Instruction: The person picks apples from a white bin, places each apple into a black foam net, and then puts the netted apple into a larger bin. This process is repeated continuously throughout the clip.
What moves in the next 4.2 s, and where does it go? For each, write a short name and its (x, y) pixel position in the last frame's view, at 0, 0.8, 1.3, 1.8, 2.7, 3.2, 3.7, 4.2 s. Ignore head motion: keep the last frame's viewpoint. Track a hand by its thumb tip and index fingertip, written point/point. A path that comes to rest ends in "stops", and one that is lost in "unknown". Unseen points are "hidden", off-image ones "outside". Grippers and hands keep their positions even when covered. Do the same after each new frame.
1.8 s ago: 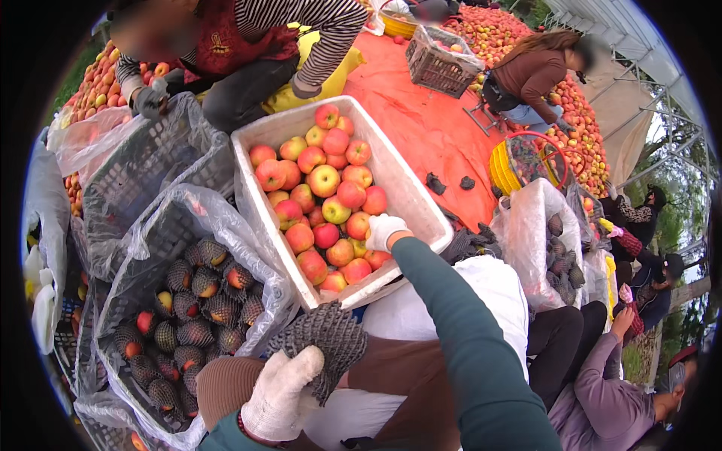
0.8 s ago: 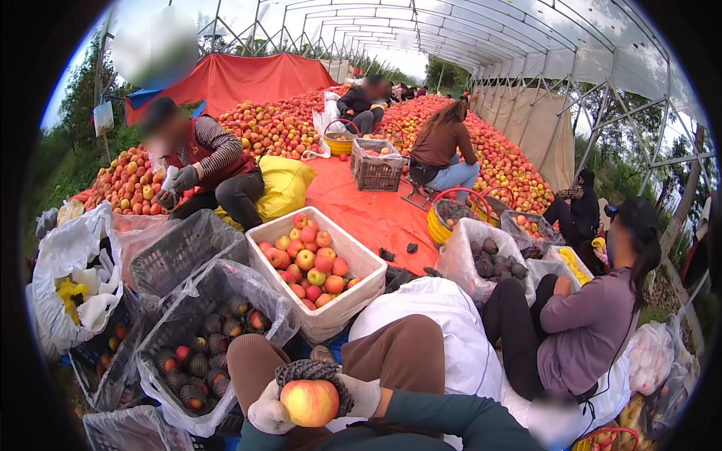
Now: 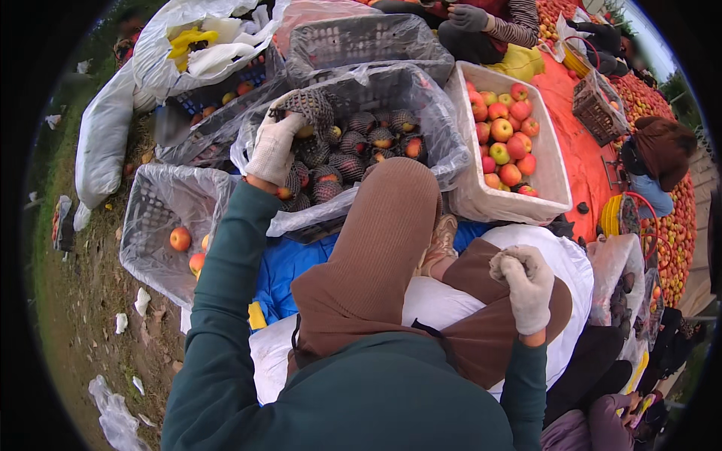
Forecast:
red-yellow apple: (305, 117) (317, 152) (338, 147) stops
black foam net: (308, 114) (320, 153) (338, 147) stops
red and yellow-green apple: hidden hidden hidden hidden hidden hidden (526, 152) (503, 155)
black foam net: hidden hidden hidden (483, 248) (513, 273) (517, 289) (515, 272) (532, 262)
left hand: (302, 118)/(302, 98) (306, 166)/(315, 140) (446, 159)/(461, 148) (502, 230)/(517, 207) (500, 252)/(516, 243) (485, 279)/(498, 285) (477, 303)/(510, 286) (513, 280)/(535, 279)
right hand: (505, 261)/(502, 253) (488, 256)/(486, 254) (426, 242)/(426, 238) (517, 230)/(490, 227) (551, 241)/(539, 231) (528, 255)/(525, 237) (506, 231)/(501, 221) (488, 167)/(492, 165)

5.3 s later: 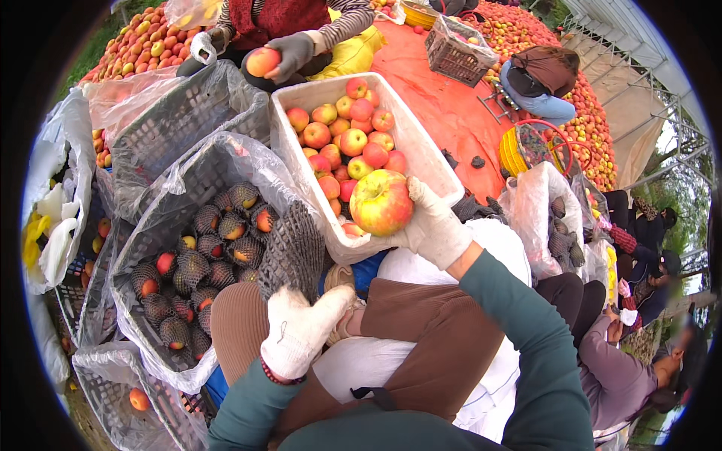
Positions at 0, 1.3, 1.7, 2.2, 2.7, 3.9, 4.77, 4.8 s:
red and yellow-green apple: (381, 203) outside (316, 419) (169, 271) stops
black foam net: (293, 254) (407, 432) (339, 388) (171, 261) (165, 265) stops
black foam net: hidden hidden hidden hidden hidden (384, 385) (390, 391) (400, 392)
left hand: (345, 310)/(340, 300) outside/(427, 442) (337, 417)/(305, 338) (179, 270)/(162, 247) (176, 280)/(163, 256) (376, 384)/(388, 358) (361, 427)/(396, 380) (369, 435)/(408, 381)
right hand: (418, 172)/(376, 173) (397, 406)/(391, 400) (386, 400)/(405, 399) (383, 297)/(385, 292) (324, 268)/(325, 264) (391, 361)/(381, 341) (430, 326)/(405, 336) (424, 328)/(401, 338)

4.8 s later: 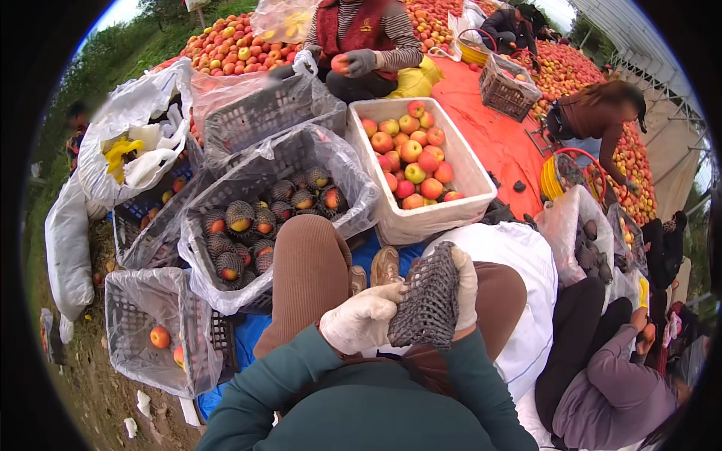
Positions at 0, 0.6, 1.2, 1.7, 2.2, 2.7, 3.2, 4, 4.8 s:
red and yellow-green apple: hidden hidden (390, 187) (432, 171) (401, 231) (396, 347) (256, 197) (255, 236) (255, 236)
black foam net: (426, 299) (421, 285) (412, 242) (377, 188) (409, 262) (413, 305) (260, 194) (255, 236) (255, 236)
black foam net: hidden hidden hidden hidden hidden hidden hidden (512, 226) (490, 231)
left hand: (395, 306)/(435, 292) (410, 276)/(436, 270) (402, 259)/(425, 231) (388, 197)/(397, 187) (367, 209)/(409, 212) (370, 347)/(413, 310) (269, 204)/(249, 179) (256, 204)/(254, 188) (412, 189)/(417, 182)
right hand: (452, 252)/(434, 258) (395, 253)/(383, 254) (381, 189)/(393, 185) (458, 156)/(430, 151) (481, 181)/(467, 180) (425, 304)/(423, 296) (377, 271)/(379, 263) (519, 220)/(525, 214) (514, 209)/(514, 192)

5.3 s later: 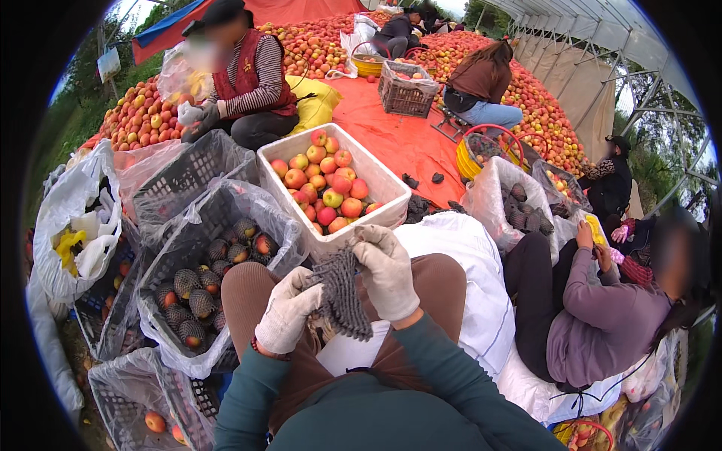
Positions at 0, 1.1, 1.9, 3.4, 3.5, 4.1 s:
orange-red apple: (338, 225) (338, 225) (338, 225) (324, 237) (327, 221) (327, 235)
black foam net: (338, 293) (345, 268) (304, 242) (323, 245) (316, 243) (293, 238)
left hand: (322, 287)/(319, 288) (341, 314)/(357, 269) (314, 252)/(317, 243) (336, 254)/(338, 250) (327, 254)/(327, 248) (340, 248)/(308, 205)
right hand: (358, 246)/(355, 234) (345, 214)/(348, 212) (334, 213)/(335, 218) (328, 242)/(324, 234) (321, 218)/(322, 217) (339, 208)/(328, 215)

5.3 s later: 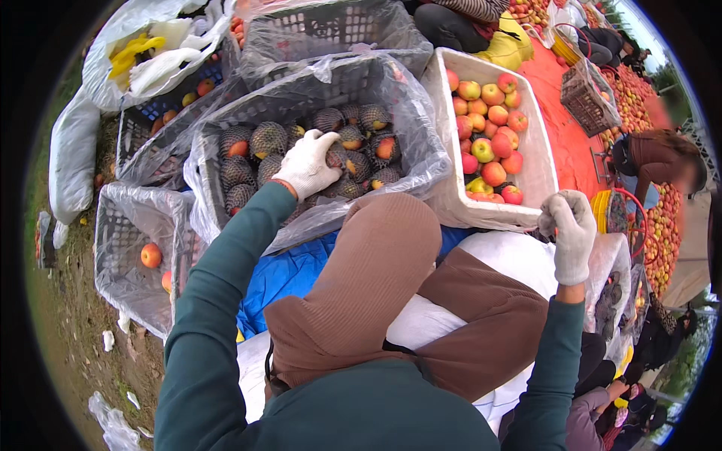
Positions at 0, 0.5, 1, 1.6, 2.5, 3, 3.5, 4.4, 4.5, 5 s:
orange-red apple: (329, 156) (324, 183) stops
black foam net: (332, 156) (324, 183) stops
black foam net: hidden hidden (540, 242) (593, 227) (528, 299) (549, 315) (508, 335) (489, 282) (490, 262) (507, 281)
left hand: (336, 169)/(336, 137) (321, 207)/(326, 178) (340, 183)/(344, 170) (430, 147)/(457, 129) (513, 290)/(518, 240) (492, 282)/(516, 235) (487, 311)/(502, 295) (490, 323)/(522, 286) (493, 290)/(516, 255) (509, 295)/(512, 279)
right hand: (556, 199)/(553, 198) (499, 194)/(501, 190) (545, 236)/(546, 236) (612, 233)/(606, 232) (551, 283)/(554, 266) (591, 306)/(587, 292) (497, 321)/(512, 278) (450, 275)/(441, 262) (464, 251)/(448, 240) (485, 178)/(488, 169)

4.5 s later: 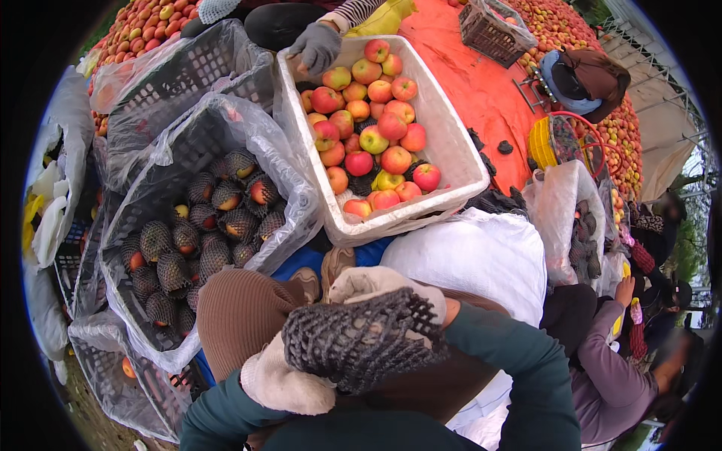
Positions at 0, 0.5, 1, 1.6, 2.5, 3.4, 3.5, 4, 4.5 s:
red apple: hidden hidden hidden (351, 307) (144, 273) (178, 203) (175, 207) (175, 207) hidden
black foam net: (361, 338) (415, 326) (379, 300) (275, 283) (143, 262) (180, 202) (175, 204) (175, 204) hidden
left hand: (333, 416)/(376, 341) (397, 374)/(416, 327) (390, 346)/(398, 291) (349, 323)/(334, 236) (181, 244)/(147, 184) (185, 211)/(177, 181) (183, 195)/(174, 175) (212, 270)/(222, 241) (175, 272)/(193, 245)
right hand: (347, 311)/(328, 300) (390, 168)/(391, 156) (391, 180)/(389, 165) (416, 278)/(404, 216) (269, 360)/(273, 360) (326, 259)/(327, 250) (327, 259)/(327, 249) (279, 274)/(284, 266) (289, 280)/(287, 271)

